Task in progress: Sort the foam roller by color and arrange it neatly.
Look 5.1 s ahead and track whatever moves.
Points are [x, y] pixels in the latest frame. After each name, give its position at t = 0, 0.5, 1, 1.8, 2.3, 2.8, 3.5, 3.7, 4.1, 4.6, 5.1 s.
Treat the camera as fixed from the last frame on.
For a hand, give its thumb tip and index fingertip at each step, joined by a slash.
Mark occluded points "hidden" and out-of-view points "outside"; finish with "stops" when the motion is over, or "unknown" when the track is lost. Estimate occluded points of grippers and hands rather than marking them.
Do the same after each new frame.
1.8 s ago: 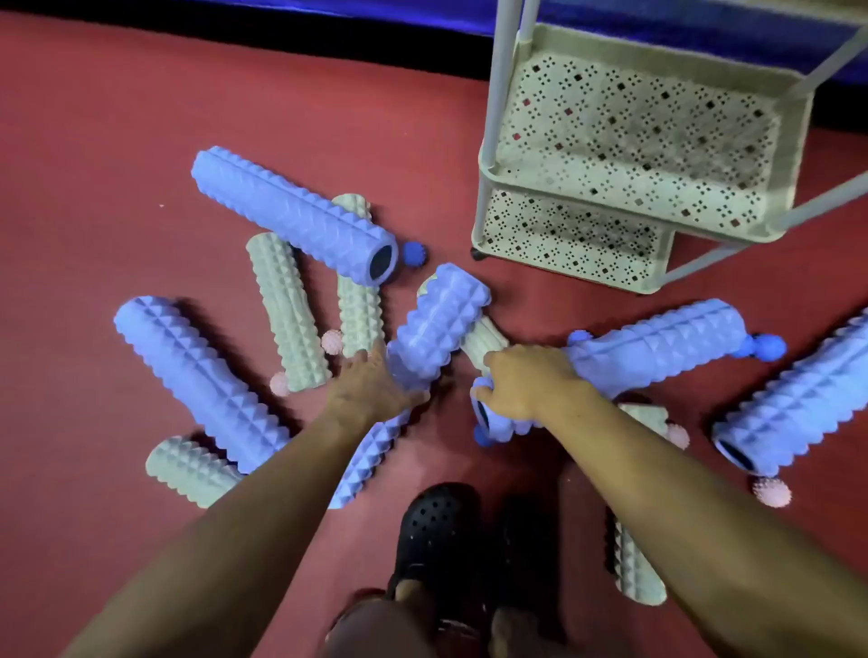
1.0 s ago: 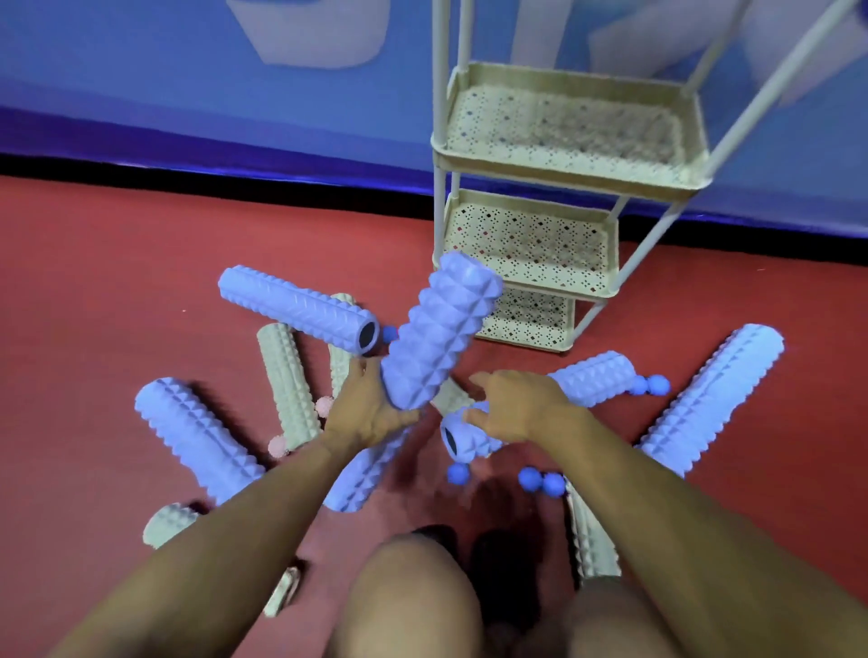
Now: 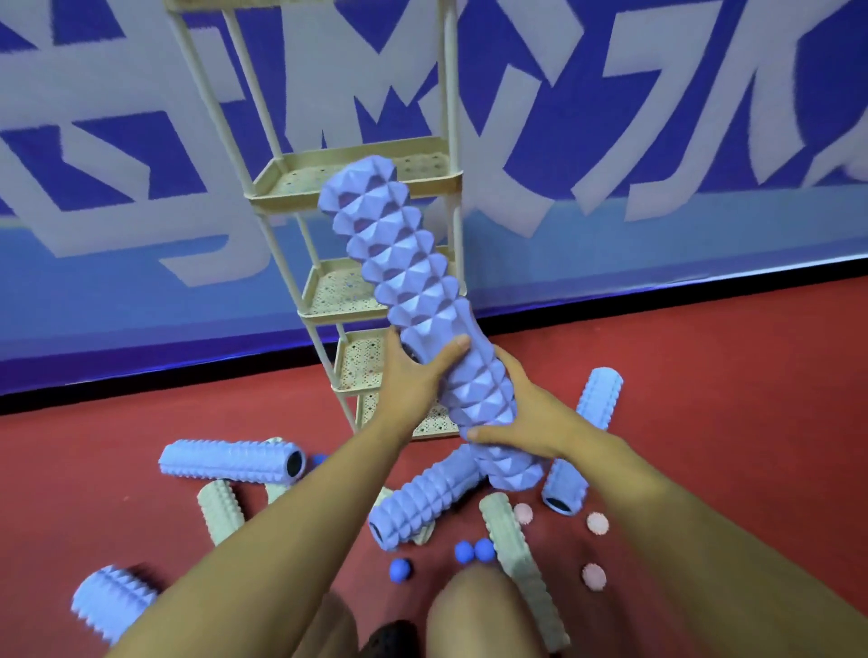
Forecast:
long blue foam roller: [434, 326] [584, 373] [635, 415] [601, 416] [604, 420] [592, 413] stops
long blue foam roller: [586, 434] [586, 434] [586, 434] [563, 412] [573, 421] [563, 422] stops
long blue foam roller: [441, 488] [441, 488] [441, 488] [441, 488] [441, 488] [441, 488] [464, 475] [447, 485] [452, 484] [516, 412] [593, 374]
left hand: [465, 340]/[427, 318] [558, 394]/[531, 361] [580, 458]/[550, 454] [585, 455]/[555, 454] [592, 477]/[561, 445] [584, 473]/[558, 445] [500, 452]/[484, 429] [470, 474]/[444, 439] [466, 487]/[445, 460] [527, 403]/[521, 416] [591, 393]/[583, 395]
right hand: [469, 436]/[487, 345] [582, 435]/[606, 409] [615, 434]/[643, 438] [597, 438]/[623, 441] [600, 468]/[631, 453] [608, 465]/[625, 439] [566, 446]/[580, 438] [528, 435]/[544, 422] [492, 454]/[505, 443] [526, 409]/[520, 421] [601, 430]/[618, 434]

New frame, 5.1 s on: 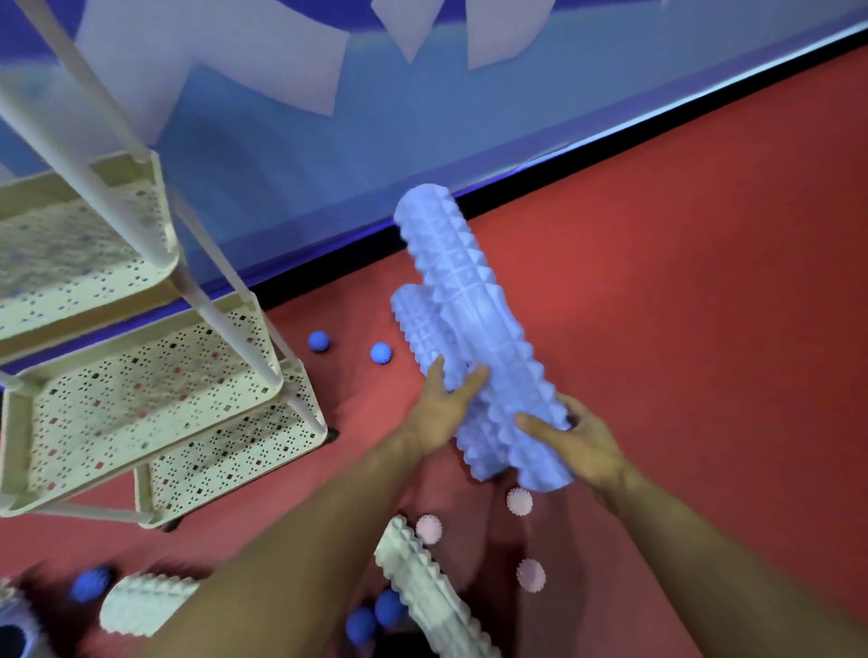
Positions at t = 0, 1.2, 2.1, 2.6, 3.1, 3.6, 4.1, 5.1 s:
long blue foam roller: [481, 332] [518, 312] stops
long blue foam roller: [14, 631] [14, 631] [14, 631] [14, 631] [14, 631] [14, 631] outside hidden
blue spiky massage ball: [319, 341] hidden [366, 356] [376, 452] [328, 506] stops
left hand: [487, 368]/[473, 367] [317, 285]/[297, 285] [383, 365]/[364, 354] [390, 465]/[375, 436] outside outside outside unknown
right hand: [512, 423]/[533, 411] [410, 342]/[429, 311] [394, 359]/[409, 326] [394, 460]/[402, 427] outside outside [59, 654]/[70, 583] unknown

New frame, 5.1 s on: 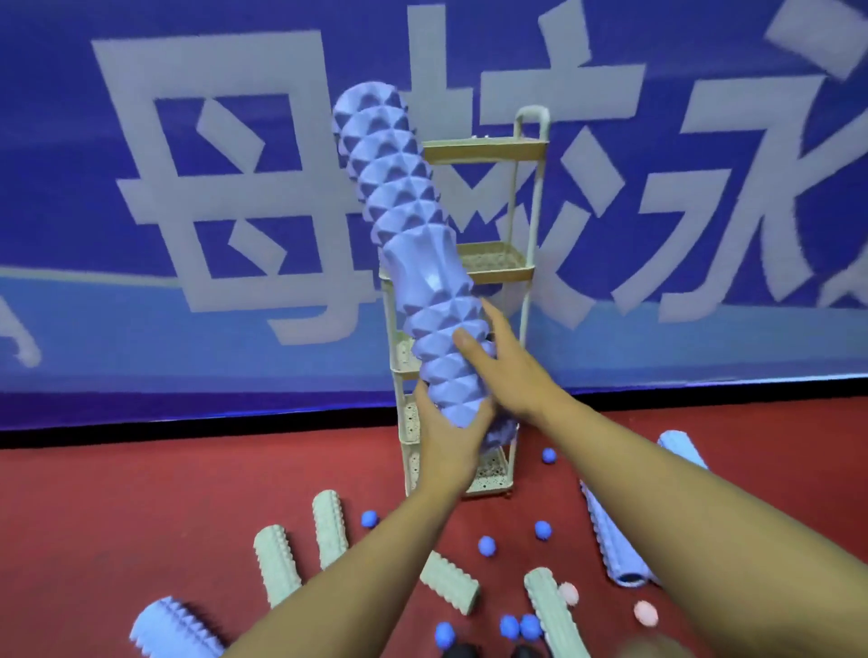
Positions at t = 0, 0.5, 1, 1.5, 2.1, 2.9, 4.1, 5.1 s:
long blue foam roller: [685, 454] [685, 454] [685, 454] [685, 454] [695, 483] [654, 493] [650, 501] [650, 501]
long blue foam roller: [423, 265] [641, 340] [656, 459] [622, 480] [623, 482] [609, 486] [602, 480] [602, 480]
left hand: [505, 396]/[446, 369] [670, 463]/[649, 412] [616, 484]/[595, 472] [625, 491]/[617, 480] [656, 501]/[617, 472] [647, 504]/[608, 478] [566, 490]/[550, 477] [418, 579]/[406, 547]
right hand: [453, 332]/[466, 299] [653, 412]/[687, 367] [660, 492]/[682, 493] [621, 488]/[642, 495] [688, 521]/[742, 521] [667, 549]/[691, 539] [601, 511]/[612, 495] [457, 584]/[468, 542]

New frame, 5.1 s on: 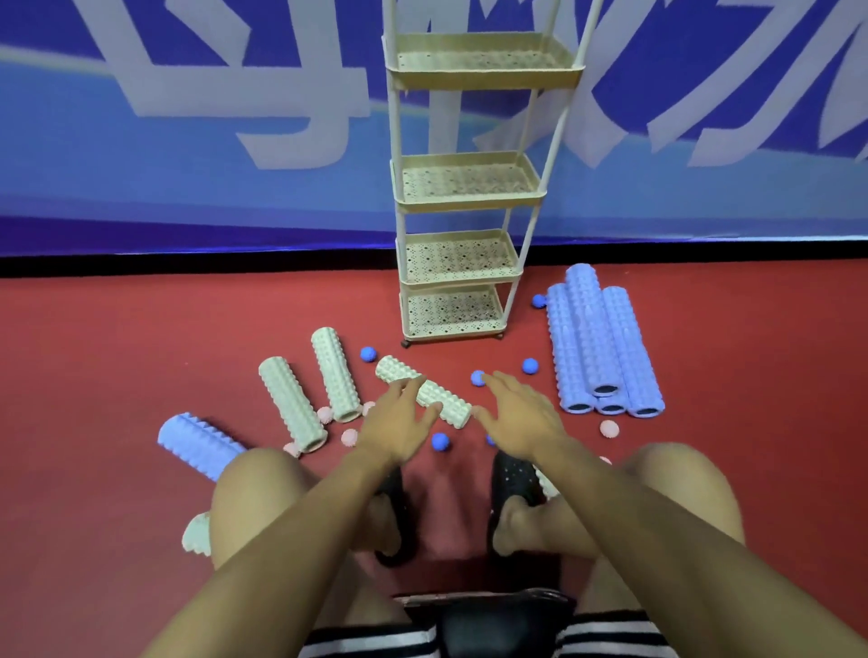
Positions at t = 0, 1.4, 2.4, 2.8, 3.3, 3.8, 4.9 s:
short pale green foam roller: [545, 482] [538, 461] [495, 415] [495, 416] [484, 408] [511, 400] [610, 429]
pink spiky massage ball: hidden [590, 454] [547, 401] stops
pink spiky massage ball: [609, 429] [609, 429] [604, 427] [602, 426] [523, 393] stops
left hand: [438, 401]/[423, 375] [561, 435]/[543, 454] [513, 395]/[495, 408] [512, 402]/[499, 411] [502, 390]/[484, 402] [522, 390]/[508, 393] [452, 395]/[445, 411]
right hand: [476, 406]/[484, 372] [582, 453]/[589, 447] [586, 398]/[601, 410] [597, 427]/[606, 423] [520, 397]/[528, 391] [518, 376]/[517, 383] [607, 406]/[605, 429]

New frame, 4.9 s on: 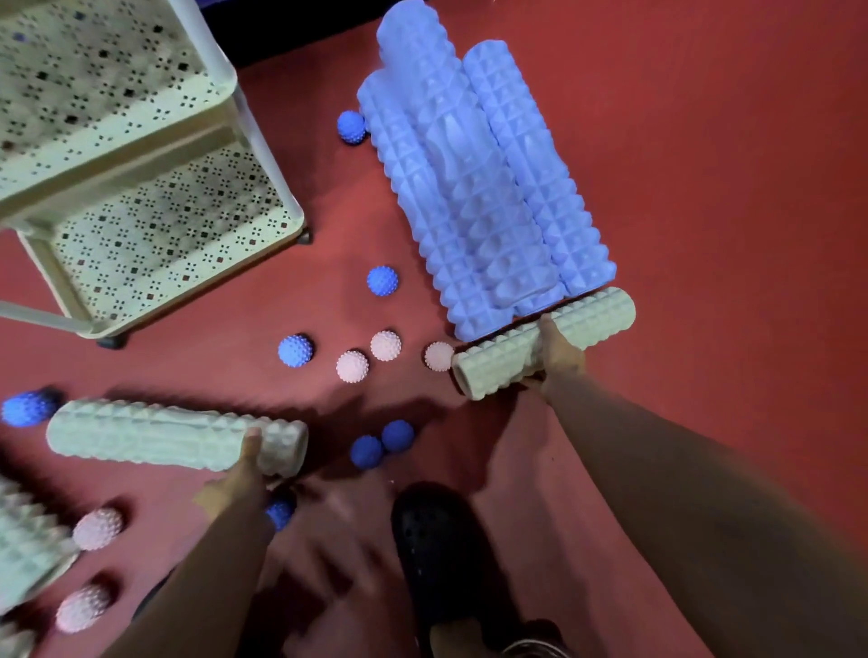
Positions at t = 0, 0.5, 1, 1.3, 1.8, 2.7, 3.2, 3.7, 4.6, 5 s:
short pale green foam roller: [179, 437] [180, 427] [255, 384] [313, 349] [685, 560] [566, 391] [562, 380] [553, 381] [576, 390] [561, 426]
left hand: [253, 426]/[260, 448] [254, 407]/[253, 423] [343, 407]/[335, 404] [408, 445]/[357, 424] outside/[508, 613] [511, 425]/[495, 420] [496, 411]/[499, 415] [479, 406]/[482, 415] [436, 416]/[415, 401] outside
right hand: [535, 315]/[539, 346] [524, 324]/[552, 346] [519, 323]/[542, 353] [457, 360]/[465, 374] [595, 655]/[568, 490] [554, 364]/[543, 394] [559, 364]/[546, 385] [542, 368]/[545, 397] [538, 394]/[550, 372] [147, 444]/[164, 359]

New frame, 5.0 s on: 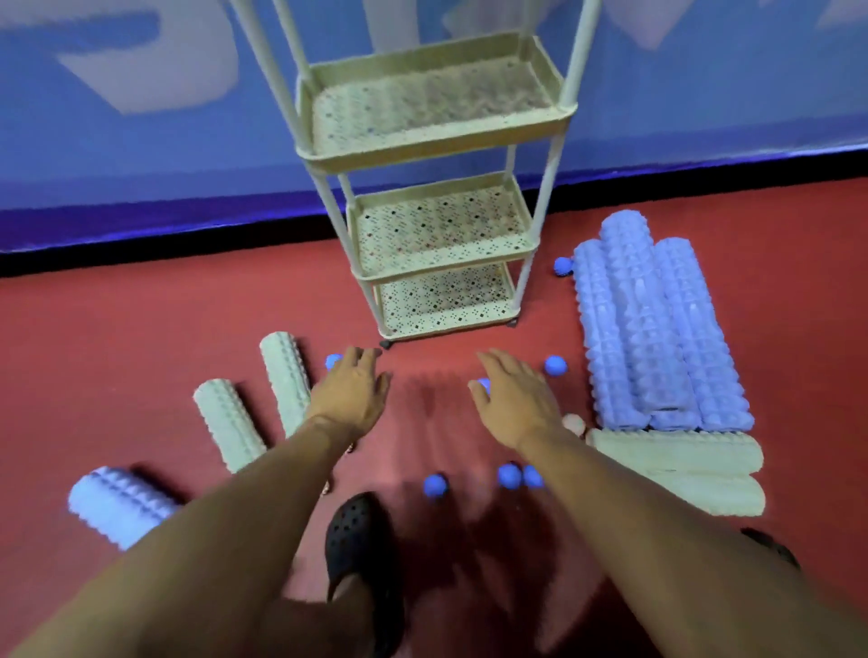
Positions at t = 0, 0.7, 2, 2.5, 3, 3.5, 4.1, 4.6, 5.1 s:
short pale green foam roller: [289, 387] [289, 387] [148, 230] [524, 205] outside [768, 511] [696, 528] stops
left hand: [388, 372]/[377, 354] [302, 435]/[277, 437] [164, 345]/[181, 349] [528, 548]/[456, 427] [812, 639]/[787, 529] [684, 532]/[685, 477] [639, 550]/[616, 498] [633, 533]/[601, 500] [628, 525]/[613, 501]
right hand: [474, 382]/[483, 351] [329, 406]/[338, 372] [273, 320]/[293, 252] [495, 347]/[608, 209] outside [745, 476]/[723, 496] [685, 501]/[679, 523] [690, 502]/[693, 531] [698, 506]/[697, 537]

